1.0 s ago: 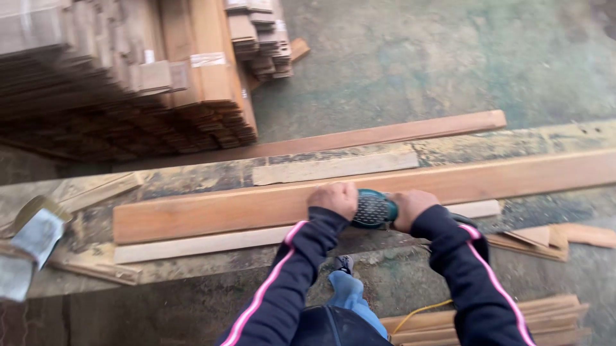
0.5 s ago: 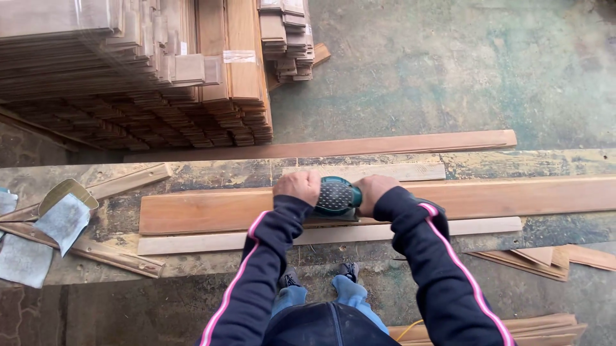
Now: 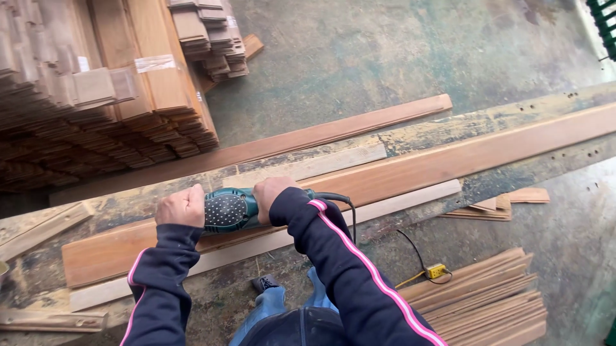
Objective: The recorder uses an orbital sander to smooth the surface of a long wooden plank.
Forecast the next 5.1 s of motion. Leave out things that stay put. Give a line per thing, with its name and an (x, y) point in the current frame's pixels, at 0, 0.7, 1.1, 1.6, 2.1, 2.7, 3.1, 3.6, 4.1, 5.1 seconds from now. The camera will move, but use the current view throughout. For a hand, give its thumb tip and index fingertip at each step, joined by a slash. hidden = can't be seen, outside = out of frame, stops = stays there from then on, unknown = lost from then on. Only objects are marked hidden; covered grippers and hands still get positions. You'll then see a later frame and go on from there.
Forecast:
teal and black orbital sander: (227, 210) (336, 207) (264, 242) (206, 262) (321, 209) (392, 174) (347, 183) (255, 207) (284, 200) (510, 149)
left hand: (197, 184)/(201, 201) (308, 186)/(307, 197) (233, 222)/(238, 231) (171, 240)/(177, 251) (293, 185)/(293, 198) (368, 154)/(366, 162) (318, 163)/(320, 175) (223, 189)/(225, 197) (248, 181)/(248, 199) (494, 130)/(486, 142)
right hand: (266, 212)/(267, 204) (354, 222)/(350, 204) (292, 249)/(291, 234) (246, 259)/(243, 251) (340, 223)/(338, 206) (407, 191)/(405, 175) (368, 195)/(363, 179) (293, 207)/(294, 196) (322, 201)/(321, 191) (522, 161)/(517, 151)

